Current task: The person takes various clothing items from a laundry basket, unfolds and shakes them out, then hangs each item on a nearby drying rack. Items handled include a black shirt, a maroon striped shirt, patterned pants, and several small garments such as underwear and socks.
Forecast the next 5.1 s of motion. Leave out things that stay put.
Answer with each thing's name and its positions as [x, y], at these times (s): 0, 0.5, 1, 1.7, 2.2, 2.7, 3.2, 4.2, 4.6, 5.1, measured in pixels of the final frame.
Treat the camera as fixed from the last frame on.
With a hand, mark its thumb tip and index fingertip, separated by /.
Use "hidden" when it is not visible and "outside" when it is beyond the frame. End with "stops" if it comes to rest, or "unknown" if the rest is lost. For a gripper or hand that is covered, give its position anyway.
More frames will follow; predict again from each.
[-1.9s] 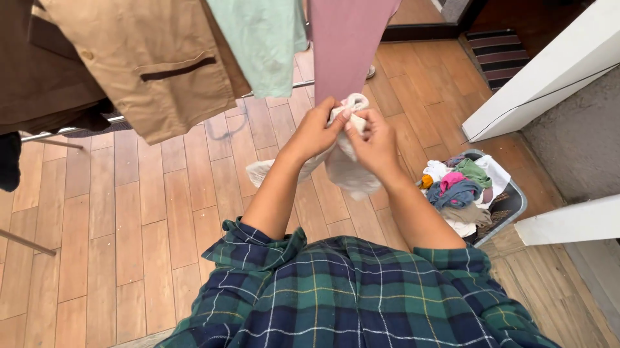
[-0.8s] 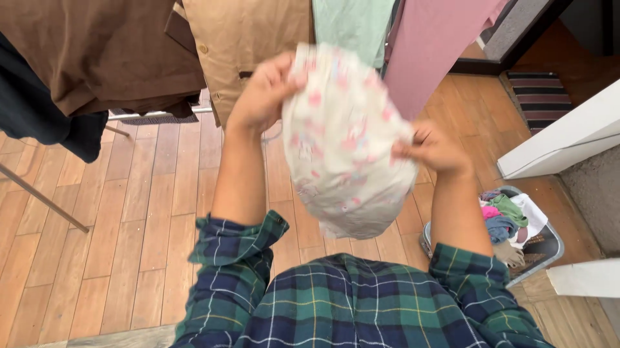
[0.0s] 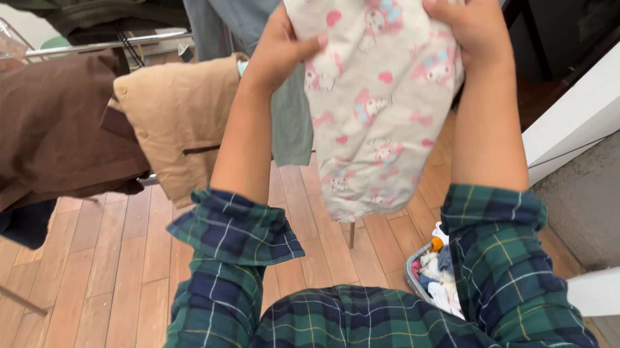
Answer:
cream pants with pink cartoon print: [378, 102] [353, 90] [329, 137] stops
blue-gray underwear: [433, 263] [433, 263] [433, 263] [433, 263] [490, 289] [480, 298] [496, 262] [380, 176] [351, 164] [340, 133]
left hand: [318, 46]/[314, 16] [346, 32]/[322, 55] [444, 168]/[439, 161] [464, 277]/[460, 277] [480, 287]/[490, 276] [488, 276]/[493, 263] [515, 233]/[503, 243] [327, 136]/[324, 142] [369, 149]/[365, 116] [294, 93]/[282, 51]
right hand: [430, 12]/outside [384, 42]/[387, 31] [487, 192]/[488, 188] [462, 296]/[466, 296] [494, 278]/[497, 275] [536, 277]/[537, 267] [573, 237]/[564, 232] [449, 184]/[455, 169] [390, 181]/[396, 141] [414, 135]/[426, 127]

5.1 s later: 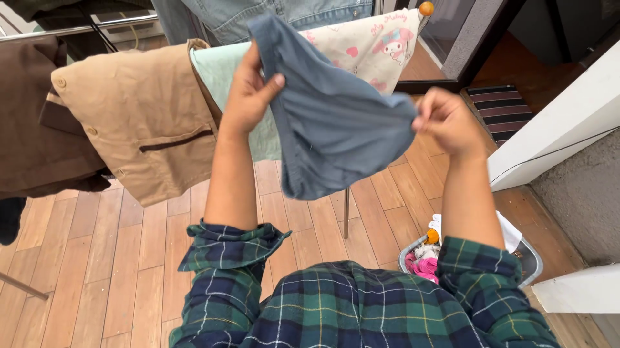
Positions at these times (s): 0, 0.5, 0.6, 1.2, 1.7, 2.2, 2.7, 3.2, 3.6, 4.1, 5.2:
blue-gray underwear: [334, 121] [326, 64] [328, 60] hidden hidden hidden hidden [339, 69] stops
beige briefs: [556, 251] [556, 251] [556, 251] [556, 251] [556, 251] [512, 230] [506, 205] [445, 198] [389, 209] [363, 194] [289, 186]
left hand: [285, 80]/[271, 34] [300, 52]/[280, 40] [304, 64]/[284, 36] [414, 202]/[421, 202] [432, 250]/[432, 249] [436, 248]/[437, 244] [462, 210]/[463, 211] [445, 182]/[448, 183] [339, 169]/[333, 164] [292, 172]/[288, 160] [272, 143]/[268, 108]
right hand: [411, 125]/[424, 116] [384, 41]/[386, 13] [388, 57]/[394, 18] [449, 244]/[451, 241] [449, 271]/[455, 268] [476, 263]/[475, 255] [517, 214]/[513, 211] [448, 191]/[451, 180] [427, 175]/[435, 172] [430, 178]/[437, 177] [329, 199]/[317, 185]

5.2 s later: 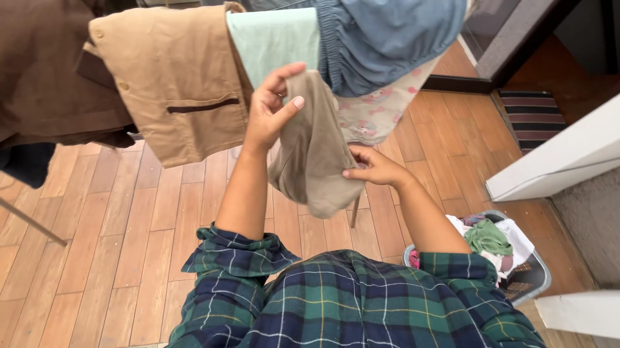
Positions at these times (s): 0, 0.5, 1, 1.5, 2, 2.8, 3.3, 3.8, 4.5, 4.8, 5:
beige briefs: [312, 150] [313, 43] outside [279, 30] stops
bright pink underwear: [415, 258] [415, 258] [415, 258] [415, 258] [415, 258] [419, 260] [452, 231] [461, 196] [410, 148] [380, 164] [374, 153]
left hand: [300, 105]/[302, 67] outside unknown
right hand: [346, 175]/[337, 159] [412, 42]/[422, 27] outside [481, 32]/[503, 8] [457, 239]/[459, 239] [433, 263]/[434, 261] [489, 221]/[494, 215] [521, 186]/[527, 177] [445, 150]/[447, 141] [415, 148]/[425, 137] [394, 166]/[399, 158]

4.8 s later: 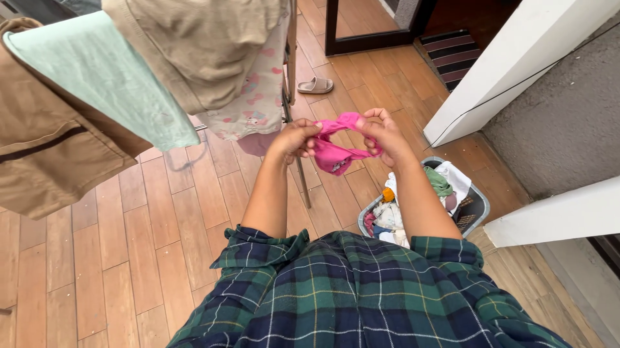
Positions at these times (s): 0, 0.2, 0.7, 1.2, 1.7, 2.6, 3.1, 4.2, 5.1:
bright pink underwear: [337, 145] [328, 136] [309, 138] [298, 144] [320, 146] [306, 127] [298, 117] [303, 134] [321, 132]
left hand: [320, 126]/[315, 130] [301, 127]/[296, 128] [282, 108]/[279, 110] [295, 121]/[295, 101] [291, 144]/[290, 141] [239, 107]/[236, 122] [264, 128]/[246, 107] [271, 151]/[263, 124] [276, 121]/[297, 153]
right hand: [361, 125]/[369, 112] [348, 145]/[351, 137] [334, 143]/[338, 141] [330, 126]/[329, 126] [337, 126]/[337, 123] [371, 103]/[363, 103] [340, 133]/[344, 119] [350, 113]/[346, 109] [313, 109]/[305, 89]

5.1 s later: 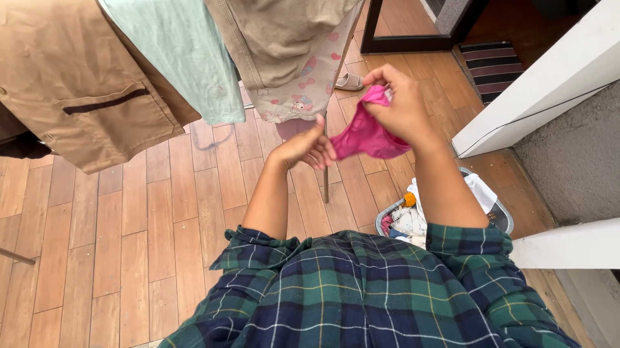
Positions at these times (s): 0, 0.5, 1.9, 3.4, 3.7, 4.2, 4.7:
bright pink underwear: [368, 133] [343, 113] hidden hidden hidden [129, 55] [129, 55]
white underwear: hidden hidden hidden [454, 202] [467, 171] [383, 169] [344, 168]
left hand: [320, 117]/[335, 151] [322, 100]/[328, 82] [371, 121]/[377, 123] [450, 204]/[450, 188] [457, 164]/[457, 158] [383, 152]/[374, 161] [326, 166]/[322, 161]
right hand: [364, 109]/[360, 88] [385, 88]/[370, 89] [431, 133]/[432, 132] [470, 187]/[474, 182] [475, 174]/[483, 160] [428, 146]/[431, 144] [385, 145]/[389, 144]

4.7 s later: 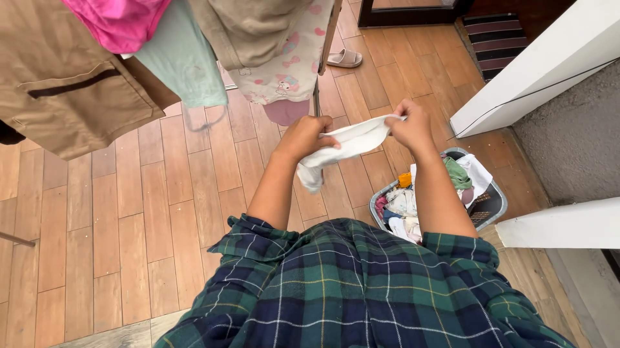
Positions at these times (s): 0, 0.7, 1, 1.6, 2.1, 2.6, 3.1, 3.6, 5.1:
white underwear: [347, 143] [345, 151] [409, 91] [361, 116] [337, 111] [315, 156] [333, 195] [326, 117] outside
left hand: [328, 139]/[325, 134] [304, 102]/[306, 115] [336, 90]/[336, 78] [282, 92]/[286, 91] [244, 98]/[255, 85] [220, 131]/[218, 123] [264, 146]/[254, 128] [269, 130]/[283, 145] [143, 50]/[139, 47]
right hand: [390, 122]/[395, 121] [409, 137]/[412, 136] [467, 103]/[479, 75] [449, 96]/[443, 87] [430, 88]/[422, 74] [408, 116]/[402, 107] [352, 155]/[366, 115] [360, 82]/[359, 44] outside

